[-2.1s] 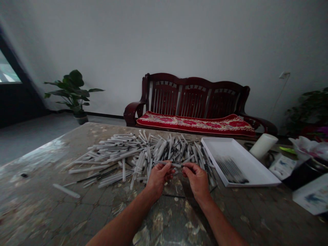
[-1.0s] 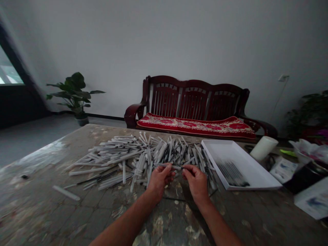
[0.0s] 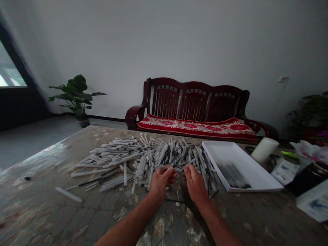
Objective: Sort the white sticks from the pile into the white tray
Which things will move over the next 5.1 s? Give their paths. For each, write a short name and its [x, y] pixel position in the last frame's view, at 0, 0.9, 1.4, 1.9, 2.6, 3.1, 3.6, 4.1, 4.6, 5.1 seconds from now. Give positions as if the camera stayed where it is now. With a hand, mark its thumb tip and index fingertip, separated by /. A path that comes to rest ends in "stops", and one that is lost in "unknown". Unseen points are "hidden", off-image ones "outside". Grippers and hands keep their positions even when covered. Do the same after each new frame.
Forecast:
translucent white pen-like stick: [172, 168] [173, 169] [173, 168] [173, 168] [177, 166] [174, 180] [169, 164] [173, 166] [176, 169] [178, 173]
left hand: [175, 167]/[172, 169] [177, 168]/[174, 170] [176, 167]/[173, 169] [176, 167]/[174, 170] [178, 169]/[176, 171] [173, 167]/[173, 172] [169, 163]/[165, 163] [172, 165]/[168, 165] [175, 167]/[173, 168] [176, 177]/[179, 175]
right hand: [185, 169]/[183, 172] [185, 169]/[183, 176] [185, 169]/[183, 178] [184, 170]/[183, 177] [189, 165]/[188, 174] [179, 173]/[177, 175] [186, 174]/[180, 169] [185, 167]/[187, 166] [186, 170]/[188, 169] [183, 173]/[180, 175]

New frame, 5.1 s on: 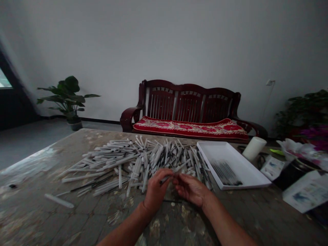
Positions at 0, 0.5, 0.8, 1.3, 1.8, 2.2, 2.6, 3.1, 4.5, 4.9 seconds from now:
translucent white pen-like stick: [173, 174] [188, 181] [228, 157] [237, 173] hidden hidden hidden hidden hidden hidden
translucent white pen-like stick: hidden hidden hidden hidden hidden hidden [186, 168] [174, 175] [167, 170] [163, 169]
thin black pen refill: [172, 202] [172, 202] [172, 202] [172, 202] [174, 196] [176, 192] [178, 188] hidden [176, 187] [176, 187]
left hand: [171, 178]/[174, 176] [173, 189]/[188, 182] [173, 188]/[183, 185] [173, 186]/[181, 185] [181, 201]/[185, 200] [176, 194]/[180, 196] [178, 180]/[179, 188] [181, 182]/[178, 187] [172, 169]/[171, 172] [167, 169]/[166, 171]
right hand: [178, 174]/[175, 175] [192, 172]/[191, 173] [227, 157]/[225, 159] [233, 168]/[233, 169] [202, 163]/[198, 162] [185, 166]/[182, 167] [186, 169]/[182, 168] [179, 183]/[173, 179] [190, 172]/[187, 174] [195, 166]/[194, 166]

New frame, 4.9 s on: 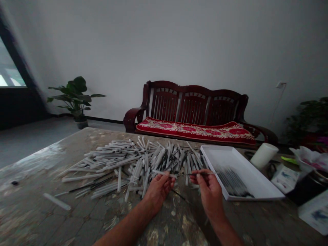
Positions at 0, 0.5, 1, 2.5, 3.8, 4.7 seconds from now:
translucent white pen-like stick: [165, 174] [168, 176] [163, 171] [168, 175] [169, 177] [170, 178]
thin black pen refill: [198, 174] [195, 177] [180, 172] hidden hidden hidden
left hand: [169, 173]/[167, 176] [172, 177]/[171, 177] [165, 173]/[164, 171] [172, 174]/[170, 173] [176, 176]/[173, 176] [177, 178]/[174, 178]
right hand: [198, 173]/[197, 172] [188, 179]/[187, 178] [188, 175]/[183, 173] [183, 177]/[184, 176] [184, 179]/[182, 181] [184, 179]/[184, 188]

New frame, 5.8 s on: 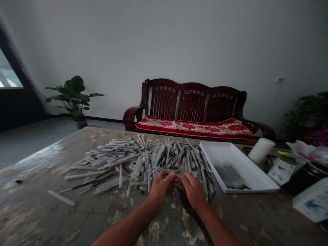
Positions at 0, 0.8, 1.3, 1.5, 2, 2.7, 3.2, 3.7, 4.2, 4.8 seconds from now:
translucent white pen-like stick: [170, 173] [169, 172] [160, 167] [161, 167] [166, 170] [170, 173] [176, 180] [195, 194] [240, 174] [243, 176]
left hand: [176, 172]/[173, 173] [170, 177]/[174, 171] [163, 166]/[162, 167] [164, 166]/[162, 167] [168, 168]/[165, 169] [171, 170]/[168, 171] [176, 181]/[178, 180] [190, 209]/[200, 205] [179, 195]/[187, 198] [177, 192]/[185, 194]
right hand: [181, 176]/[183, 185] [184, 181]/[185, 191] [177, 179]/[174, 180] [183, 178]/[179, 178] [183, 175]/[178, 173] [183, 178]/[179, 177] [188, 181]/[185, 184] [197, 184]/[195, 188] [235, 165]/[236, 169] [238, 168]/[241, 170]

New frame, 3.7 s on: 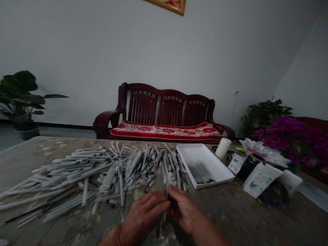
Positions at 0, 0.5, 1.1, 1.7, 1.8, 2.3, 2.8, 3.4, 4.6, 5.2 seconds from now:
translucent white pen-like stick: [167, 195] [208, 170] [211, 172] hidden hidden hidden hidden hidden hidden hidden
translucent white pen-like stick: hidden hidden hidden hidden hidden hidden [165, 174] [142, 179] [152, 173] [139, 181]
left hand: [161, 211]/[170, 205] [152, 200]/[160, 201] [151, 197]/[159, 198] [145, 195]/[154, 193] [143, 194]/[153, 192] [143, 193]/[148, 197] [148, 191]/[151, 191] [144, 176]/[146, 178] [144, 177]/[142, 170] [144, 175]/[144, 180]
right hand: [169, 186]/[168, 189] [204, 163]/[205, 166] [207, 165]/[210, 167] [209, 167]/[207, 165] [205, 165]/[203, 163] [163, 174]/[165, 171] [166, 175]/[166, 180] [153, 181]/[152, 190] [165, 173]/[165, 173] [161, 189]/[159, 191]

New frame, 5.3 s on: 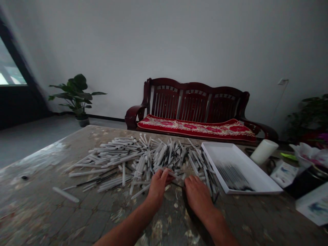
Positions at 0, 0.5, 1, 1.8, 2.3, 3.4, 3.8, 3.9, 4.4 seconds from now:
translucent white pen-like stick: [167, 172] [160, 167] [160, 167] [183, 181] [153, 155] [164, 165] [166, 169] stops
thin black pen refill: [177, 184] [185, 174] [184, 176] hidden hidden hidden hidden hidden hidden
left hand: [170, 168]/[171, 172] [161, 164]/[163, 166] [161, 165]/[163, 167] [179, 177]/[179, 179] [148, 156]/[149, 155] [166, 165]/[165, 165] [170, 168]/[168, 167] stops
right hand: [190, 185]/[186, 186] [195, 177]/[189, 177] [194, 177]/[189, 179] [199, 172]/[187, 163] [169, 195]/[163, 194] [184, 173]/[183, 171] stops

